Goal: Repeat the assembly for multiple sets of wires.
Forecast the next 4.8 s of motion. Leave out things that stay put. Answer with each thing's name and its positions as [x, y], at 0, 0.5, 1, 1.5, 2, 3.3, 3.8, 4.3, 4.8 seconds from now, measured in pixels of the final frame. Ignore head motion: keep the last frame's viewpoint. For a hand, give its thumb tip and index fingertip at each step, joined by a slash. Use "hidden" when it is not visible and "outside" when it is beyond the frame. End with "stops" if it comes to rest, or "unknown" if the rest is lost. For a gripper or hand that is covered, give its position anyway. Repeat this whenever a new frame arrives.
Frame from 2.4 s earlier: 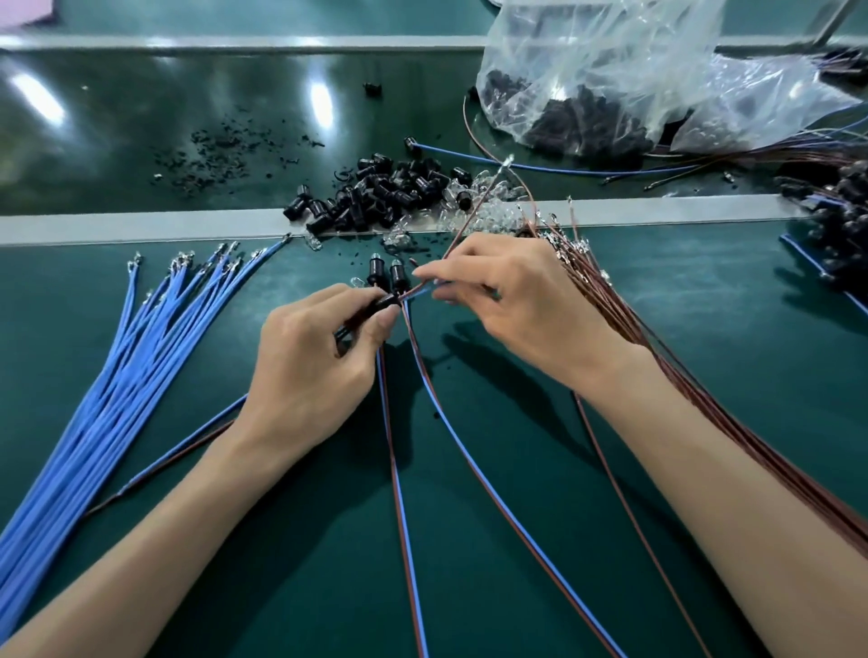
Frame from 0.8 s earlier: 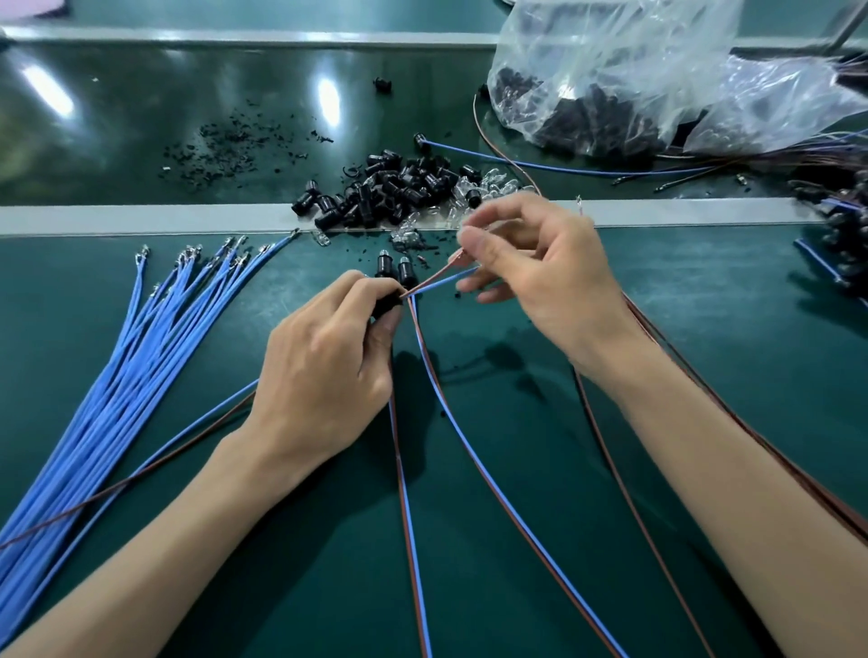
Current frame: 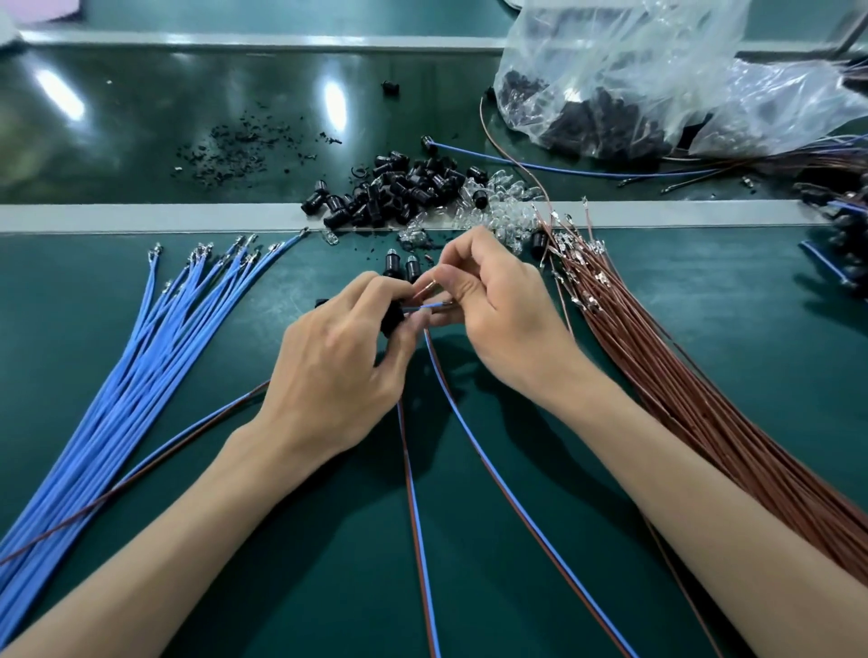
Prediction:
black lamp socket with blue and brown wires: [393, 316] [273, 276] [322, 302] [352, 332] [349, 334] [344, 337] stops
small clear bulb: hidden hidden [389, 257] [423, 303] [418, 312] [415, 328] [411, 326] [421, 310] [419, 308]
left hand: [424, 306]/[413, 294] [287, 251]/[310, 250] [368, 264]/[376, 275] [414, 305]/[410, 317] [412, 310]/[405, 315] [414, 322]/[406, 340] [409, 318]/[402, 339] [409, 302]/[411, 295] [412, 305]/[417, 304]
right hand: [436, 266]/[438, 278] [371, 290]/[365, 277] [391, 261]/[389, 243] [425, 307]/[415, 293] [424, 315]/[419, 310] [429, 318]/[421, 305] [425, 316]/[418, 300] [425, 314]/[417, 297] [420, 318]/[418, 284]

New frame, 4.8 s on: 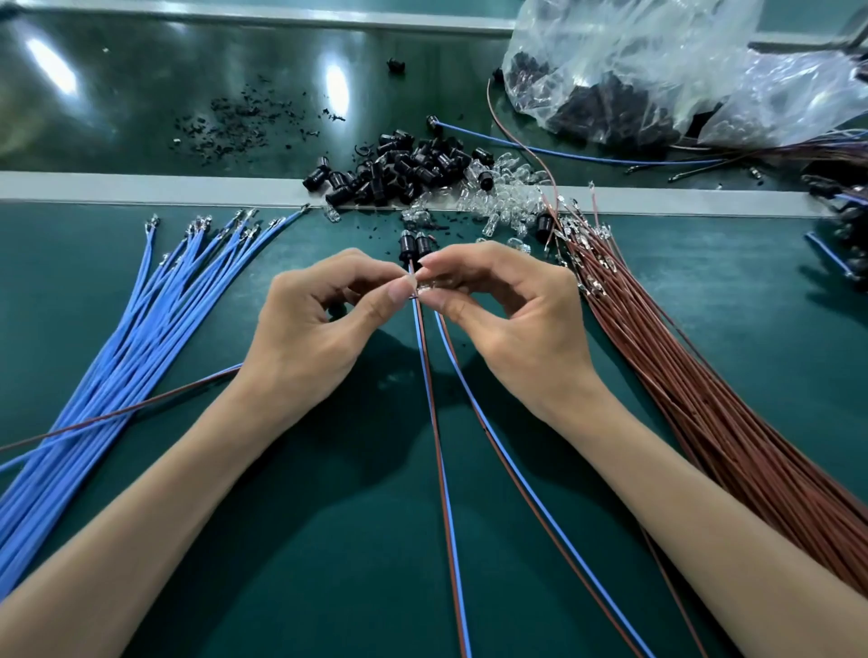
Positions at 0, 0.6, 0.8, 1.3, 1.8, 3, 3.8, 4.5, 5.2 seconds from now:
black lamp socket with blue and brown wires: [339, 309] [353, 308] [359, 315] [351, 347] [359, 349] [369, 311] [402, 320] [419, 331] [465, 268]
small clear bulb: [423, 285] [430, 290] [432, 294] [427, 302] [424, 314] [445, 277] [427, 309] hidden hidden
left hand: [416, 281]/[421, 280] [417, 278]/[424, 287] [426, 290]/[427, 300] [417, 297]/[419, 328] [417, 317]/[403, 342] [386, 331]/[379, 315] [408, 324]/[398, 360] [409, 338]/[403, 385] [440, 305]/[442, 360]
right hand: [423, 295]/[422, 261] [425, 299]/[426, 260] [427, 300]/[424, 262] [422, 301]/[421, 273] [420, 315]/[415, 287] [445, 286]/[444, 254] [419, 316]/[413, 285] [394, 341]/[392, 323] [439, 279]/[435, 261]

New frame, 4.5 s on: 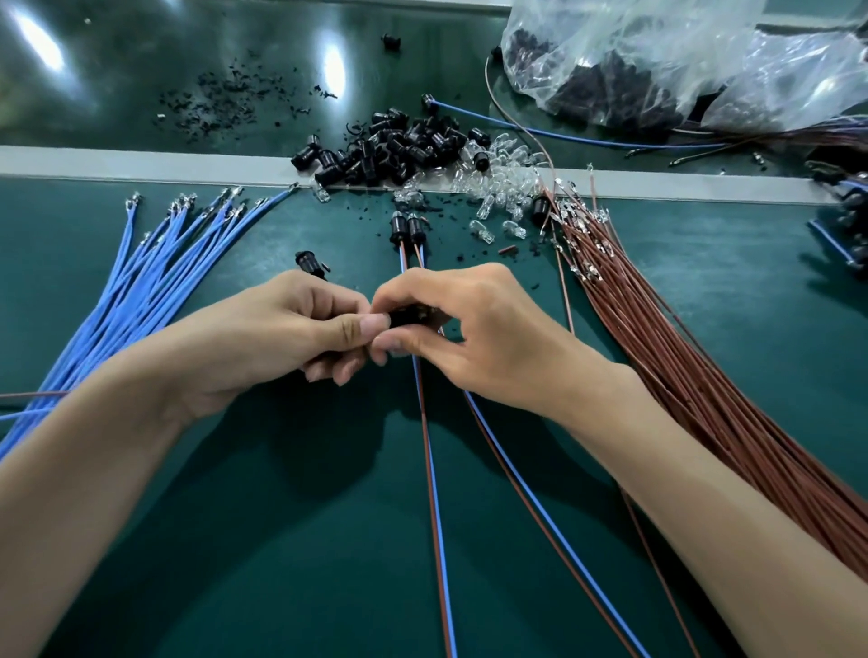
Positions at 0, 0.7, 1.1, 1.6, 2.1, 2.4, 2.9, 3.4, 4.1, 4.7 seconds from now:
black lamp socket with blue and brown wires: [407, 316] [456, 252] [460, 217] [426, 234] [435, 242] stops
small clear bulb: hidden hidden [458, 201] [423, 219] [431, 230] stops
black plastic lamp socket: hidden hidden hidden hidden hidden [329, 167] [413, 166] [546, 270] [394, 146] [363, 220]
brown wire with metal terminal: hidden hidden hidden hidden hidden hidden [677, 425] [675, 411] [587, 331] [564, 151]
left hand: [396, 323]/[390, 371] [428, 289]/[430, 346] [460, 268]/[417, 302] [247, 167]/[240, 148] [335, 177]/[325, 166] [331, 172]/[322, 143] [422, 179]/[432, 168] [547, 285]/[569, 267] [388, 136]/[405, 141] [361, 225]/[402, 207]
right hand: [382, 327]/[380, 308] [428, 263]/[424, 243] [449, 234]/[471, 221] [408, 287]/[397, 254] [457, 250]/[450, 249] [567, 234]/[575, 198] [538, 203]/[556, 197] [534, 168]/[540, 176] [460, 247]/[466, 303] [553, 150]/[506, 186]

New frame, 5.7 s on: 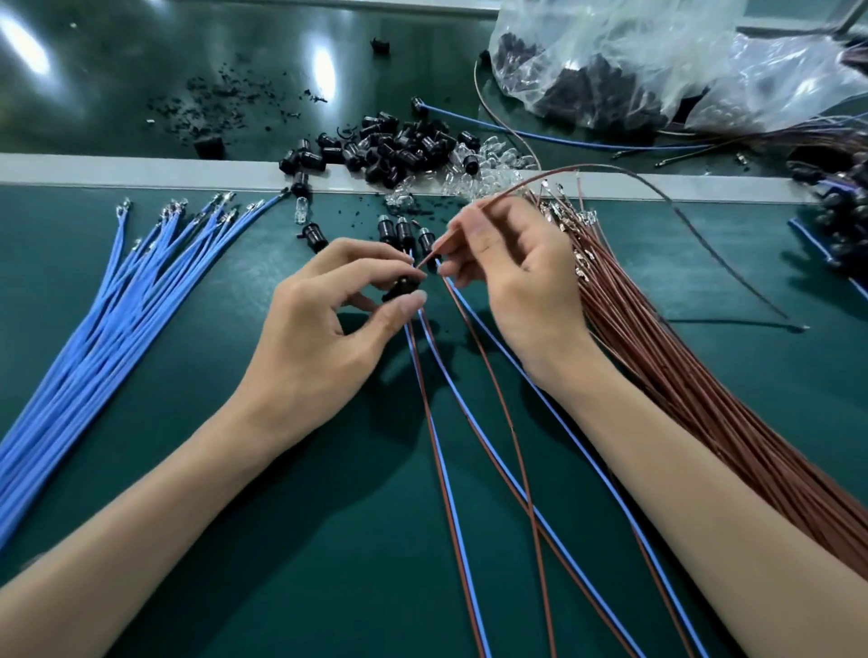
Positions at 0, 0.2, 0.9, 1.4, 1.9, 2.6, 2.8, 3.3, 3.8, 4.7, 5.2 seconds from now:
black plastic lamp socket: [401, 289] [381, 265] [386, 253] [391, 264] [398, 286] [427, 299] [424, 294] [428, 298] [430, 300] [374, 250] [287, 219]
brown wire with metal terminal: [576, 167] [590, 172] [598, 199] [596, 215] [584, 235] [496, 220] [481, 229] [378, 362] [365, 385] [290, 436] [293, 424]
left hand: [422, 291]/[427, 270] [397, 272]/[407, 236] [377, 261]/[376, 245] [395, 279]/[381, 252] [416, 296]/[406, 275] [436, 310]/[430, 297] [434, 304]/[427, 295] [436, 308]/[428, 299] [439, 311]/[429, 304] [373, 253]/[375, 257] [284, 220]/[278, 221]
right hand: [460, 217]/[450, 235] [471, 211]/[465, 228] [454, 225]/[466, 224] [435, 239]/[445, 235] [407, 271]/[411, 265] [428, 245]/[435, 276] [490, 195]/[469, 223] [428, 242]/[427, 278] [453, 225]/[447, 235] [382, 248]/[354, 230] unknown

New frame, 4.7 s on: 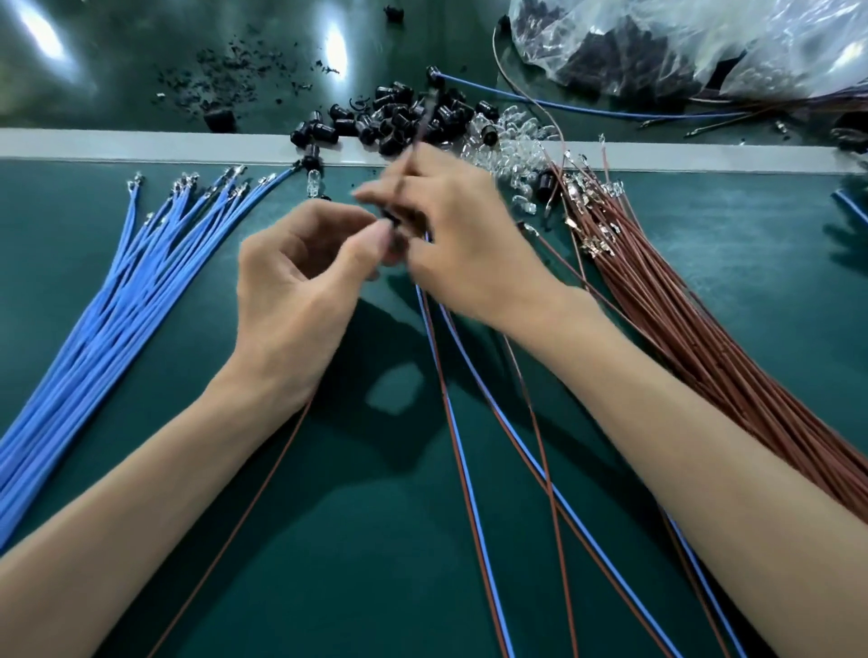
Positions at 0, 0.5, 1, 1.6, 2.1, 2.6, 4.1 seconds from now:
black plastic lamp socket: [389, 221] [299, 186] [297, 189] [345, 205] [383, 219] [409, 243] [411, 252]
blue wire with metal terminal: hidden hidden [143, 370] [365, 184] [454, 174] [521, 137] [547, 120]
left hand: [387, 224]/[390, 229] [295, 187]/[289, 188] [290, 183]/[283, 195] [349, 203]/[339, 199] [391, 227]/[390, 222] [426, 252]/[417, 241] [427, 262]/[418, 251]

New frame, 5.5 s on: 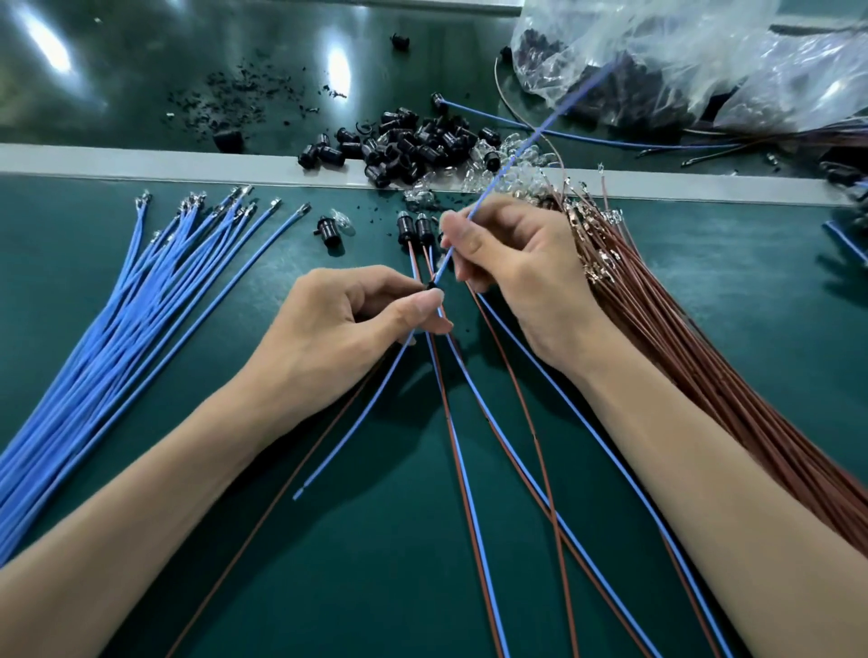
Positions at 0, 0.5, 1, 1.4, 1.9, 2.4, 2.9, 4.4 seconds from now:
black plastic lamp socket: [431, 288] [436, 293] [434, 303] [424, 287] [427, 290] [424, 286] [416, 281] [319, 263]
brown wire with metal terminal: [325, 436] [323, 433] [319, 437] [311, 437] [311, 437] [310, 440] [291, 450] [287, 471]
blue wire with metal terminal: [445, 261] [463, 255] [453, 277] [395, 346] [364, 400] [355, 435] [335, 441] [298, 447]
left hand: [439, 294]/[447, 307] [445, 303]/[447, 308] [455, 317]/[444, 307] [441, 300]/[436, 298] [445, 300]/[437, 297] [444, 296]/[437, 291] [442, 291]/[421, 280] [353, 231]/[352, 251]
right hand: [449, 209]/[454, 234] [515, 164]/[514, 182] [497, 177]/[485, 200] [468, 201]/[455, 222] [488, 185]/[477, 219] [439, 230]/[436, 252] [420, 259]/[422, 240] [337, 212]/[303, 197]

